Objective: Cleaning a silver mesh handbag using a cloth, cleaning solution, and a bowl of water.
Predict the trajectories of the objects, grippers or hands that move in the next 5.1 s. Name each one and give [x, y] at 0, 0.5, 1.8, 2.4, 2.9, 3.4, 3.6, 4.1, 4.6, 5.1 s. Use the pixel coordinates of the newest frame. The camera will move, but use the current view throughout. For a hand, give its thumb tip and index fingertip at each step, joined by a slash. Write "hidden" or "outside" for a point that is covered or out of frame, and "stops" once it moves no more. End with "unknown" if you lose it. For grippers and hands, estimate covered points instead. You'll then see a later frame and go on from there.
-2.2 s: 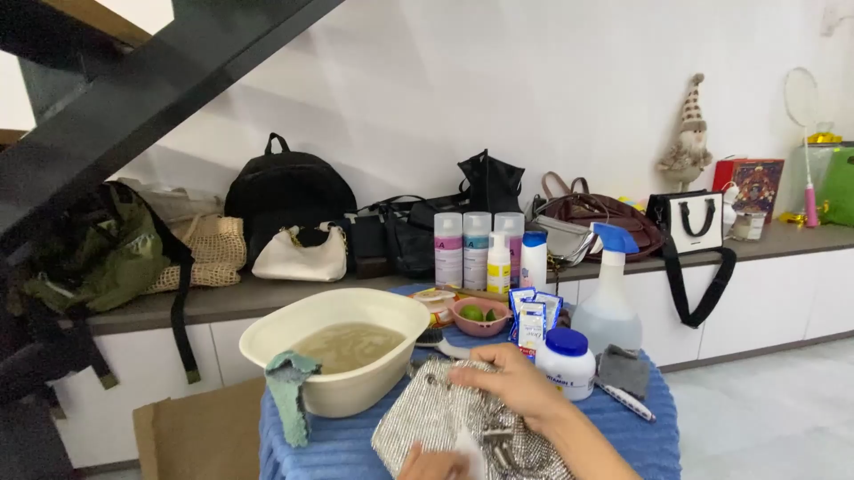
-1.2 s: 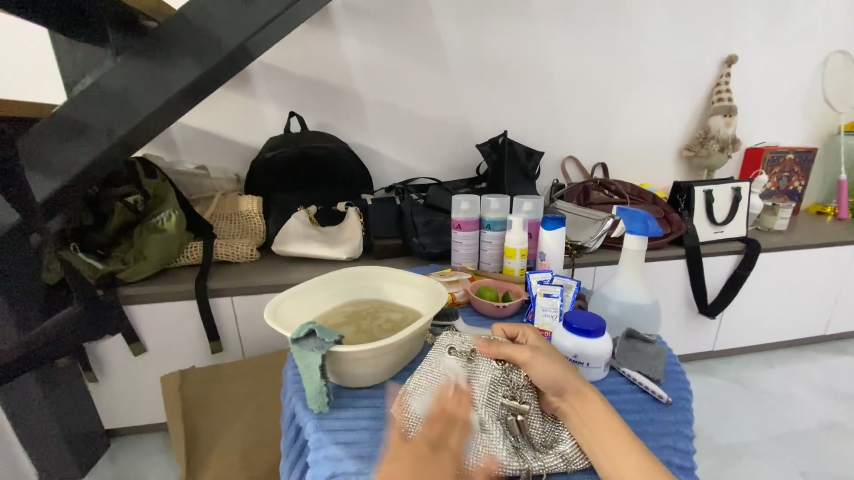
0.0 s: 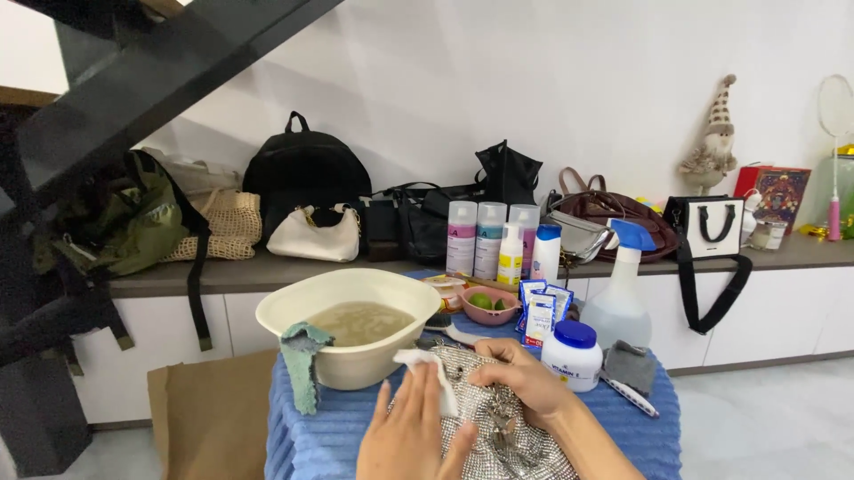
silver mesh handbag: [478, 424] [479, 419] [478, 420] [471, 420] [487, 424] [484, 421] [479, 427] [478, 430] [472, 419] [471, 406]
white cleaning wipe: [430, 372] [428, 376] [441, 360] [454, 376] [439, 373] [409, 374] [420, 446] [427, 457] [455, 479] [390, 420]
left hand: [471, 425]/[428, 371] [480, 451]/[434, 386] [497, 418]/[472, 349] [514, 454]/[478, 378] [451, 385]/[445, 338] [465, 423]/[435, 366] [448, 465]/[461, 453] outside/[447, 467] outside/[456, 458] [385, 408]/[394, 386]
right hand: [474, 377]/[497, 373] [483, 376]/[503, 367] [495, 358]/[478, 346] [492, 353]/[478, 345] [490, 358]/[500, 362] [484, 358]/[488, 357] [480, 357]/[493, 365] [472, 359]/[486, 371] [540, 469]/[510, 413] [532, 436]/[526, 428]

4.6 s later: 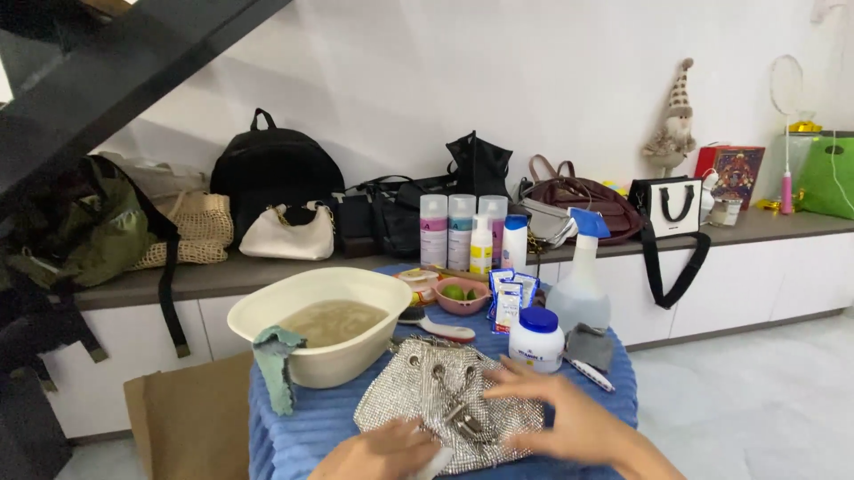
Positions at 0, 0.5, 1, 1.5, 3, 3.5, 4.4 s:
silver mesh handbag: [444, 407] [443, 395] [471, 385] [455, 399] [447, 389] [437, 390] [429, 375]
white cleaning wipe: [432, 463] [364, 413] [412, 387] [381, 342] [504, 348] [507, 340] [467, 389]
left hand: [417, 468]/[433, 443] [359, 402]/[367, 380] [425, 413]/[425, 363] [354, 325]/[379, 361] [413, 374]/[407, 374] [410, 380]/[407, 375] [464, 388]/[458, 361]
right hand: [507, 451]/[481, 399] [500, 420]/[495, 412] [505, 340]/[495, 342] [502, 347]/[493, 349] [479, 373]/[513, 318] [450, 387]/[488, 328] [488, 393]/[469, 358]

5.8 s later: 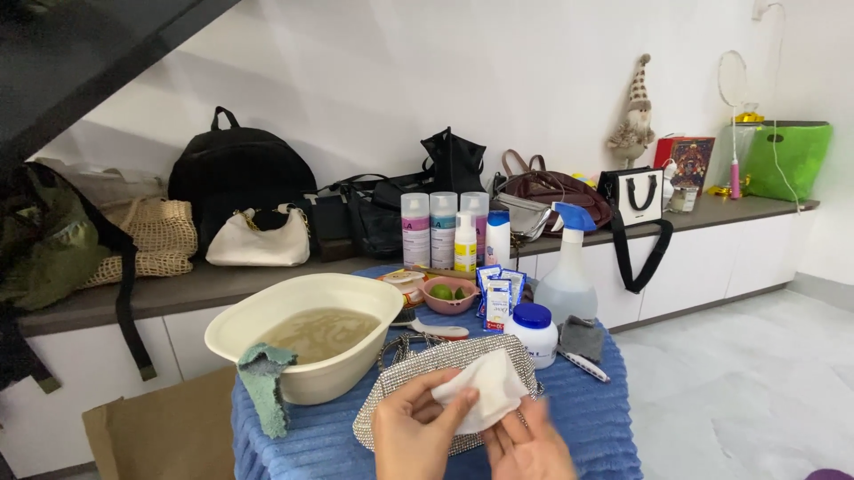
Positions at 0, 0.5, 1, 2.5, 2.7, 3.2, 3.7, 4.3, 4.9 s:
silver mesh handbag: [438, 380] [434, 403] [432, 402] [431, 401] [433, 395] [430, 390] [429, 389] [432, 394] [449, 389]
white cleaning wipe: [486, 388] [497, 331] [481, 344] [474, 378] [410, 416] [433, 422] [408, 446] [498, 423] [380, 355]
left hand: [471, 403]/[459, 380] [397, 395]/[394, 368] [390, 421]/[405, 373] [376, 426]/[393, 359] [368, 422]/[388, 362] [368, 418]/[388, 362] [366, 419]/[394, 374] [371, 418]/[392, 375] [343, 372]/[378, 384]
right hand: [541, 403]/[507, 386] [495, 368]/[485, 333] [430, 391]/[453, 326] [402, 423]/[458, 372] outside/[376, 419] outside/[408, 419] [373, 471]/[371, 444] [405, 448]/[479, 407] [340, 432]/[373, 356]

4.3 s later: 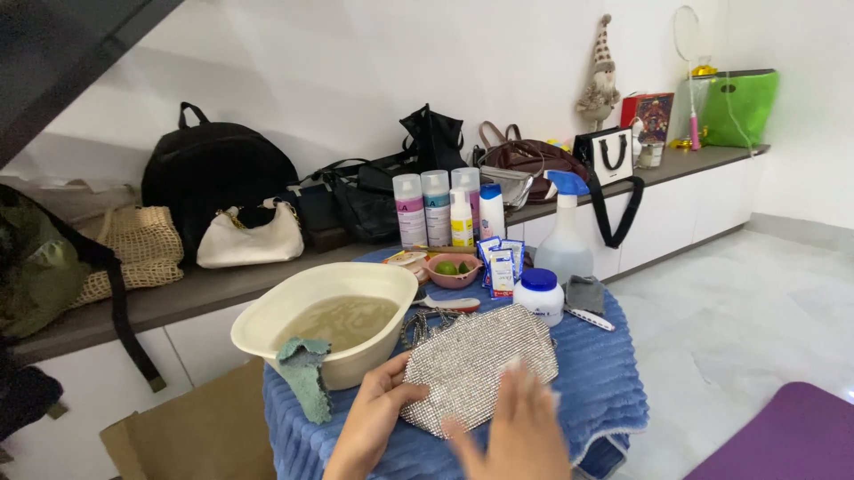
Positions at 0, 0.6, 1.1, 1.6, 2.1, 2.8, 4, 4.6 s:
silver mesh handbag: [475, 365] [487, 360] [467, 382] [481, 365] [491, 365] [478, 370] [461, 371] [484, 359]
white cleaning wipe: [531, 384] [419, 337] [516, 314] [544, 338] [472, 371] hidden [523, 318] [461, 339]
left hand: [418, 396]/[428, 354] [383, 357]/[414, 365] [413, 384]/[417, 376] [420, 369]/[434, 367] [421, 373]/[434, 373] [417, 373]/[428, 348] [425, 381]/[417, 357] [423, 378]/[423, 348]
right hand: [449, 419]/[509, 373] [397, 412]/[411, 339] [491, 377]/[506, 319] [504, 415]/[528, 341] [479, 424]/[444, 376] [491, 413]/[486, 351] [465, 350]/[506, 309] [418, 424]/[444, 339]

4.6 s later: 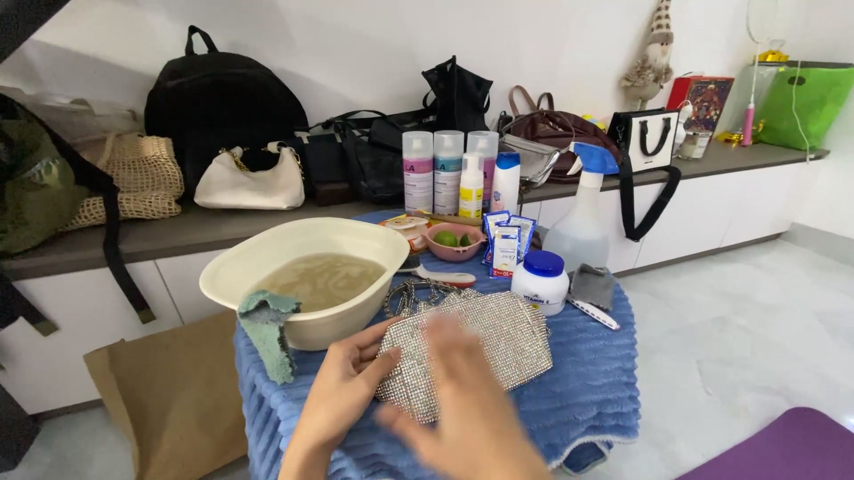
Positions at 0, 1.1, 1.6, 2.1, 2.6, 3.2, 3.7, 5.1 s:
silver mesh handbag: [467, 349] [460, 346] [460, 347] [459, 355] [455, 328] [448, 316] [443, 312] [455, 334]
white cleaning wipe: [443, 325] [444, 388] [444, 399] [557, 365] [583, 323] [511, 278] [497, 267] [525, 250]
left hand: [397, 359]/[404, 327] [384, 344]/[400, 343] [384, 342]/[400, 344] [399, 354]/[403, 318] [386, 339]/[393, 311] [427, 380]/[404, 319] [407, 363]/[402, 332] [401, 316]/[389, 320]
right hand: [380, 410]/[425, 322] [418, 444]/[395, 401] [436, 464]/[406, 418] [537, 411]/[529, 369] [592, 363]/[588, 328] [519, 319]/[507, 276] [515, 313]/[498, 262] [532, 297]/[521, 248]

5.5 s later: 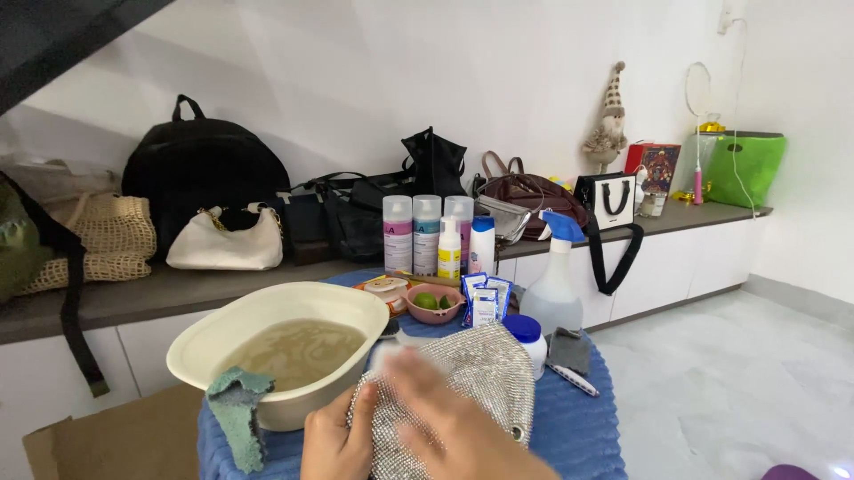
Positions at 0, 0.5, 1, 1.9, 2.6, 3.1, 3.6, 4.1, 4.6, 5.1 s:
silver mesh handbag: [460, 389] [442, 413] [442, 414] [432, 415] [434, 417] [443, 416] [439, 428] [453, 416] [453, 411] [472, 413]
white cleaning wipe: [395, 357] [440, 375] [444, 378] [426, 374] [480, 376] [470, 458] [469, 399] [443, 473] [401, 442] [358, 420]
left hand: [371, 394]/[374, 393] [364, 393]/[368, 417] [358, 395]/[365, 430] [359, 394]/[366, 424] [363, 396]/[366, 427] [362, 398]/[364, 432] [361, 400]/[366, 433] [364, 395]/[367, 430] [318, 392]/[359, 388] [314, 393]/[386, 402]
right hand: [398, 430]/[383, 364] [457, 416]/[437, 373] [458, 414]/[457, 380] [443, 384]/[422, 376] [497, 359]/[489, 348] [477, 451]/[463, 449] [477, 385]/[472, 368] outside [423, 472]/[390, 466] [375, 462]/[354, 448]

